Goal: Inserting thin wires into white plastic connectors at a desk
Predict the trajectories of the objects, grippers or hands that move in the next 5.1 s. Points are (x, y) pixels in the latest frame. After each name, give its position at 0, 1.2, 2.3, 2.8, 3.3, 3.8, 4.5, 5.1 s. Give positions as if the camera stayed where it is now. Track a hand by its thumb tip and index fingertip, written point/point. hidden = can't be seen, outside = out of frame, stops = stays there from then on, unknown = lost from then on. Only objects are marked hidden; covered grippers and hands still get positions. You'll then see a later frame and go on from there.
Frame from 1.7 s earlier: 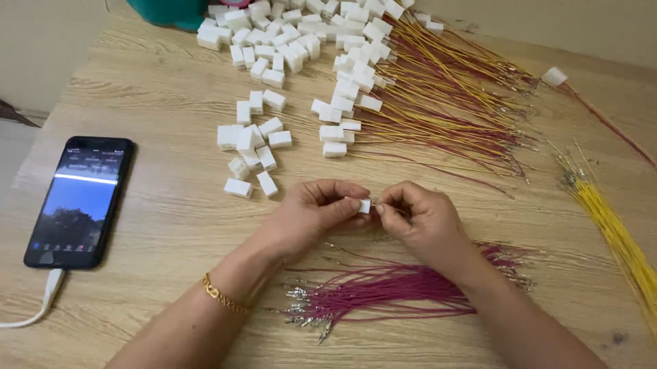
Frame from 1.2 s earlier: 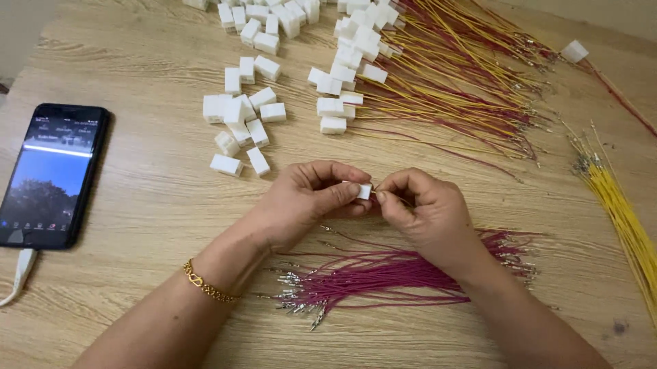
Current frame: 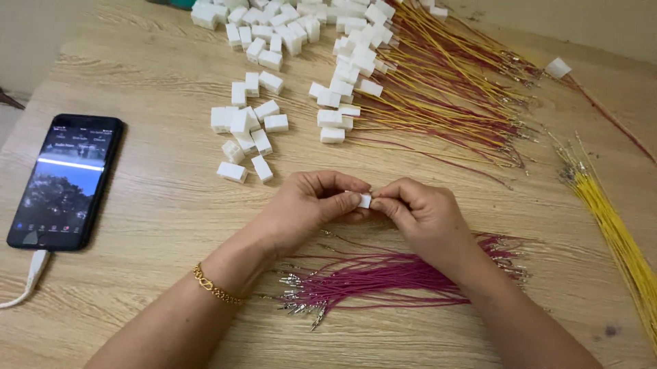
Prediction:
white plastic connector: (276, 123) hidden (335, 165) (336, 173) (345, 159) (348, 161) stops
thin magenta wire: hidden (354, 244) (381, 166) (380, 171) (400, 153) (390, 163) (389, 165) (395, 163)
left hand: (360, 199)/(367, 189) (286, 128)/(278, 118) (369, 158)/(370, 155) (363, 169)/(362, 170) (343, 162)/(359, 132) (340, 156)/(352, 132) (343, 158)/(352, 138) (348, 162)/(353, 139)
right hand: (374, 200)/(371, 201) (366, 251)/(370, 242) (390, 175)/(383, 172) (392, 173)/(380, 169) (409, 163)/(407, 161) (398, 168)/(393, 168) (398, 169)/(393, 169) (406, 168)/(402, 164)

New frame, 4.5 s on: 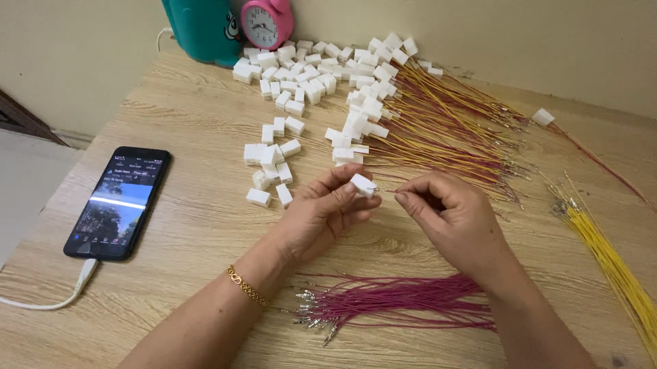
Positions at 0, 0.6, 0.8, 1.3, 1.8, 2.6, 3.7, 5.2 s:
white plastic connector: (362, 186) (362, 186) (364, 186) (369, 193) (372, 197) (370, 200) (375, 201) (366, 203)
thin magenta wire: (394, 192) (399, 190) (401, 190) (398, 191) (391, 198) (387, 204) (390, 205) (444, 227)
left hand: (355, 186)/(363, 171) (359, 191)/(363, 172) (359, 191)/(363, 174) (362, 199)/(366, 178) (369, 205)/(372, 182) (366, 205)/(372, 187) (368, 203)/(372, 189) (357, 208)/(363, 199)
right hand: (402, 195)/(398, 195) (409, 195)/(405, 191) (410, 193)/(404, 189) (406, 195)/(400, 190) (396, 199)/(391, 198) (390, 207)/(391, 205) (391, 214)/(386, 211) (555, 196)/(545, 192)

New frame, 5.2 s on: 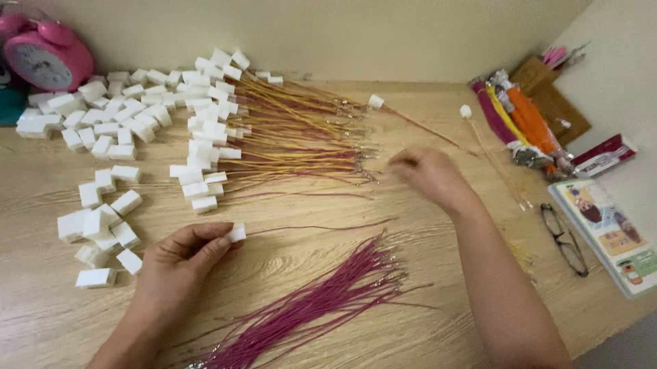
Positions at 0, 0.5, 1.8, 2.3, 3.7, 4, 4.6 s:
thin magenta wire: (318, 228) (319, 225) (270, 231) (264, 233) (348, 225) (338, 211) (337, 213)
thin yellow wire: hidden hidden (259, 205) (247, 224) (250, 236) stops
right hand: (397, 168)/(390, 166) (418, 152)/(415, 163) (263, 212)/(251, 206) (254, 225)/(247, 223) (253, 242)/(251, 239) (264, 233)/(261, 232) (256, 235)/(260, 232)

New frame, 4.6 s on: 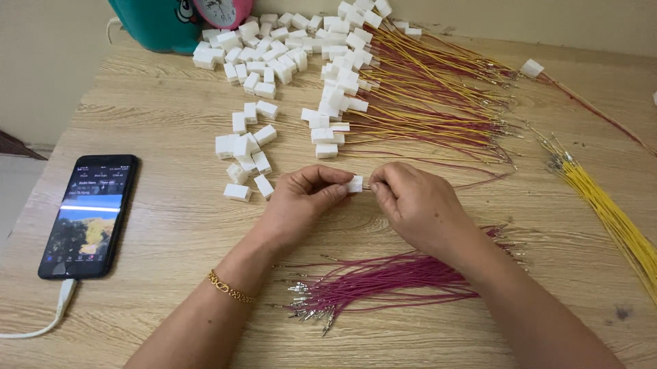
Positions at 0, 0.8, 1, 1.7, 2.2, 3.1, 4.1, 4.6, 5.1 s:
thin yellow wire: (369, 186) (368, 184) (370, 186) (367, 184) (365, 184) (374, 178) (369, 184) (369, 183) (386, 184)
left hand: (348, 190)/(349, 178) (345, 184)/(345, 175) (347, 190)/(348, 179) (346, 187)/(347, 177) (345, 184)/(346, 173) (340, 179)/(342, 168) (343, 181)/(345, 172) stops

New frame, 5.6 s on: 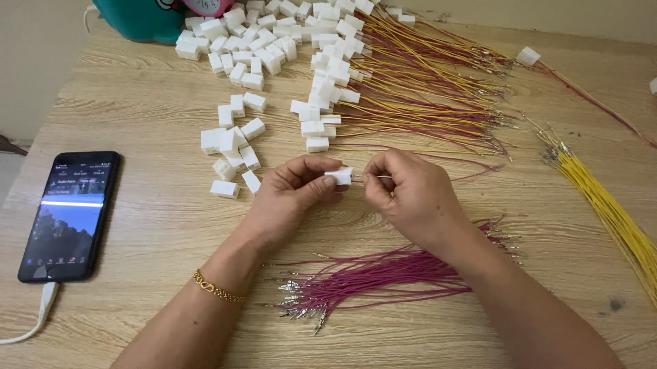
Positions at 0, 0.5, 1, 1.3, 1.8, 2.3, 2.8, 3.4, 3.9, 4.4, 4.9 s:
white plastic connector: (339, 177) (342, 181) (345, 184) (344, 184) (360, 133) (356, 73) stops
white plastic connector: (250, 180) (250, 180) (250, 180) (250, 180) (250, 180) (250, 180) (296, 174) (353, 172) (346, 184) (318, 165) (318, 165)
thin magenta wire: (462, 178) (460, 179) (453, 178) (451, 178) (485, 162) hidden hidden hidden hidden hidden hidden
thin yellow wire: (380, 177) (375, 183) (362, 181) (360, 182) (384, 131) (457, 135) (439, 129) stops
thin magenta wire: hidden hidden hidden hidden hidden hidden hidden hidden hidden (344, 260) (349, 232)
left hand: (333, 177)/(336, 164) (341, 185)/(342, 169) (345, 189)/(344, 174) (343, 190)/(343, 172) (326, 166)/(320, 128) (252, 159)/(254, 143) (296, 185)/(296, 164) (354, 187)/(347, 147) (351, 189)/(354, 154) (323, 159)/(328, 144) (322, 161)/(325, 143)
right hand: (367, 176)/(371, 179) (358, 185)/(363, 185) (365, 180)/(365, 179) (364, 184)/(366, 185) (385, 128)/(386, 133) (374, 106)/(372, 95) (383, 211)/(368, 193) (364, 191)/(364, 161) (359, 190)/(359, 172) (347, 264)/(357, 254) (360, 239)/(358, 236)

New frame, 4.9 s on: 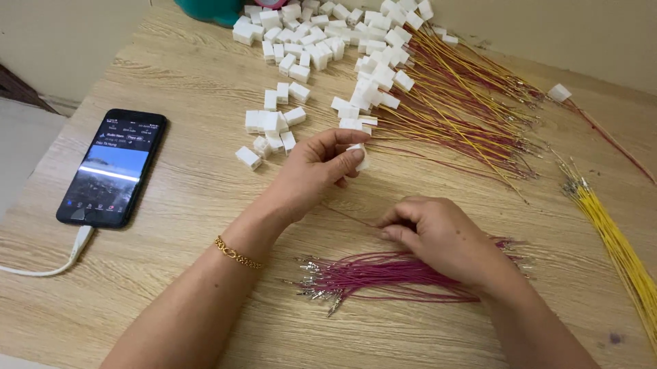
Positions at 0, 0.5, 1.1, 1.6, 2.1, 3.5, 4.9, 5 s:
white plastic connector: (358, 157) (359, 155) (378, 172) (379, 173) (371, 160) (382, 163) (381, 169) (379, 170)
thin magenta wire: (374, 225) (404, 190) (391, 164) (393, 165) (411, 155) (407, 167) (398, 172) (396, 173)
left hand: (361, 154)/(364, 139) (361, 156)/(362, 136) (376, 165)/(380, 160) (378, 166)/(379, 162) (366, 149)/(376, 146) (372, 169)/(378, 152) (373, 174)/(375, 156) (371, 174)/(374, 156)
right hand: (384, 233)/(381, 231) (413, 194)/(405, 191) (401, 166)/(395, 164) (401, 170)/(399, 168) (418, 162)/(412, 163) (416, 171)/(413, 176) (402, 179)/(400, 179) (402, 175)/(399, 177)

